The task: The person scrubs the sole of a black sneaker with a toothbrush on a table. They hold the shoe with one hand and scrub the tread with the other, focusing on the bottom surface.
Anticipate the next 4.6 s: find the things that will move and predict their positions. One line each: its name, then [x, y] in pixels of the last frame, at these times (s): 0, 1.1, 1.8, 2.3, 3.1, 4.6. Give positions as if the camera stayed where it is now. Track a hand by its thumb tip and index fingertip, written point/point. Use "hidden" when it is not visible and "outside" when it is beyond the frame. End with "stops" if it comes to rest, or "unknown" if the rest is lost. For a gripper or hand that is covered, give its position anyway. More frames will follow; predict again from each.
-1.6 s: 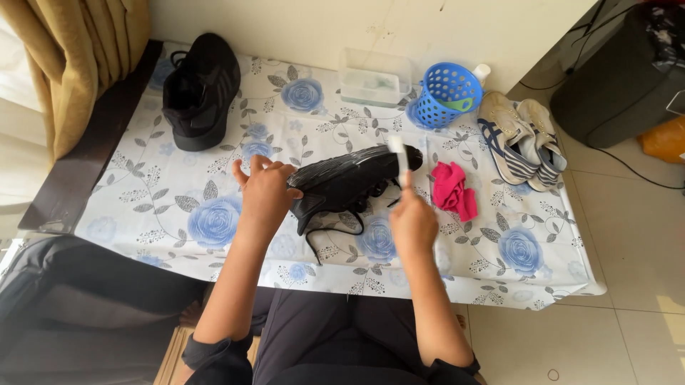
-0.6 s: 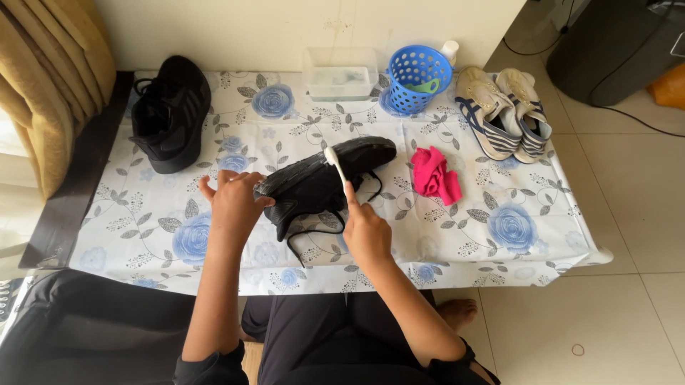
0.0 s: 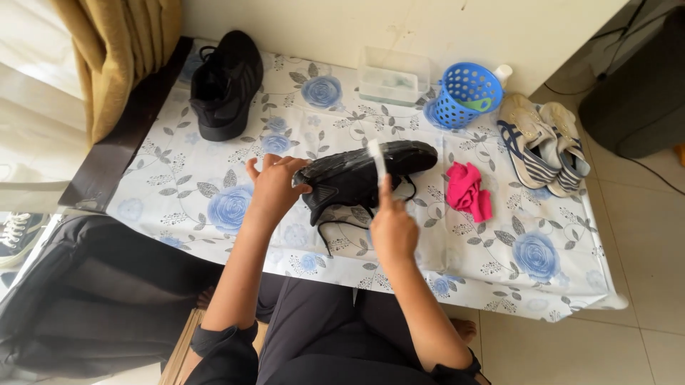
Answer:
black sneaker: [360, 175] [360, 174] [371, 173] [382, 180] [376, 189] [365, 168]
white toothbrush: [381, 169] [405, 161] [435, 172] [394, 186] [417, 187] [391, 180]
left hand: [308, 193]/[305, 168] [304, 197]/[298, 154] [312, 187]/[328, 180] [348, 212]/[340, 149] [340, 225]/[334, 180] [337, 215]/[311, 162]
right hand: [387, 213]/[387, 176] [407, 201]/[412, 167] [434, 204]/[436, 182] [391, 221]/[389, 201] [418, 226]/[421, 196] [401, 214]/[394, 196]

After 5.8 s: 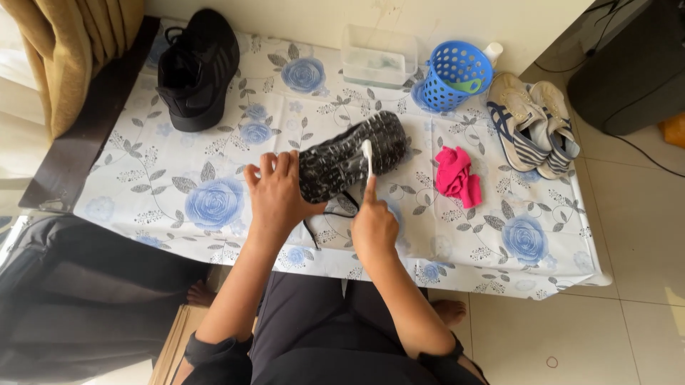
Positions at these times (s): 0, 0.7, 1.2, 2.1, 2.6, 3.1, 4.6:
white toothbrush: [370, 167] [383, 185] [380, 163] [373, 148] [373, 148] [381, 150] [383, 136]
left hand: [326, 210]/[292, 158] [353, 194]/[338, 164] [353, 194]/[339, 166] [350, 189]/[336, 164] [353, 188]/[336, 163] [352, 188]/[337, 162] [351, 191]/[336, 157]
right hand: [365, 214]/[375, 180] [388, 224]/[388, 199] [381, 208]/[383, 177] [381, 187]/[378, 158] [382, 187]/[378, 157] [389, 187]/[385, 158] [394, 176]/[387, 145]

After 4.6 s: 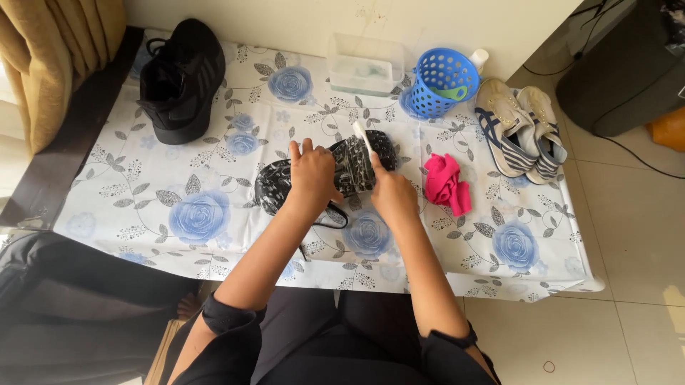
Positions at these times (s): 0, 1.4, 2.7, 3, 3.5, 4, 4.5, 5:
white toothbrush: [368, 147] [383, 152] [394, 188] [387, 149] [392, 145] [390, 145] [400, 156] [396, 150]
right hand: [381, 187]/[372, 155] [394, 189]/[386, 160] [405, 224]/[397, 198] [392, 180]/[384, 157] [398, 173]/[391, 152] [398, 174]/[390, 153] [405, 180]/[398, 161] [402, 179]/[395, 156]

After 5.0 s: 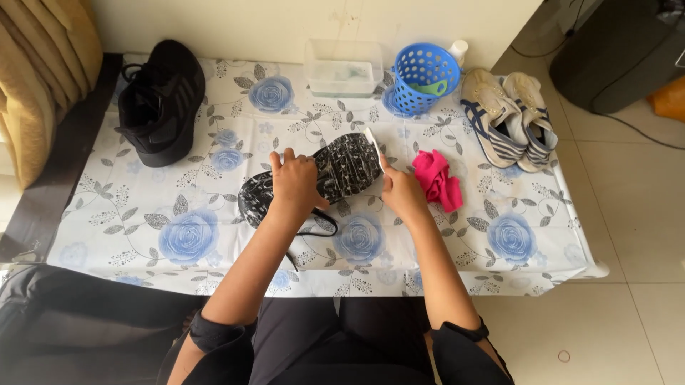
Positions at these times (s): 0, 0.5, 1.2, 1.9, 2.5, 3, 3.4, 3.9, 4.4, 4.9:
white toothbrush: [378, 152] [384, 162] [385, 182] [370, 155] [357, 148] [370, 159] [367, 153] [368, 150] [352, 168] [347, 191]
right hand: [387, 181]/[378, 158] [389, 189]/[382, 172] [394, 217]/[384, 194] [383, 184]/[373, 161] [365, 181]/[358, 159] [377, 194]/[370, 169] [372, 190]/[365, 163] [371, 183]/[367, 159] [359, 205]/[350, 192] [358, 233]/[351, 199]

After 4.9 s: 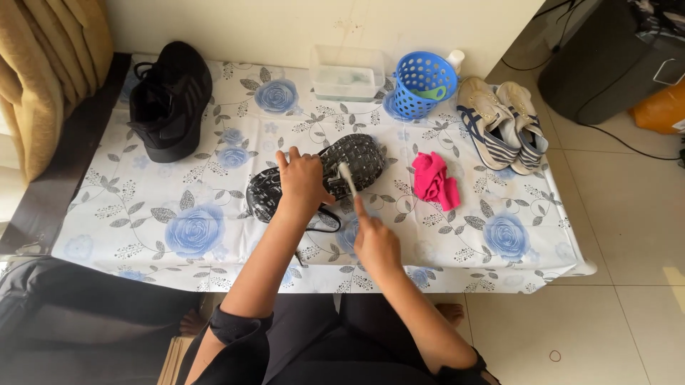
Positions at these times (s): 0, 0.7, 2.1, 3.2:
white toothbrush: [352, 187] [384, 187] [394, 164] [361, 204]
left hand: [333, 206]/[313, 171] [332, 206]/[312, 172] [331, 207]/[311, 167] [312, 218]/[288, 168]
right hand: [362, 228]/[356, 195] [386, 224]/[384, 198] [396, 189]/[395, 171] [370, 242]/[366, 214]

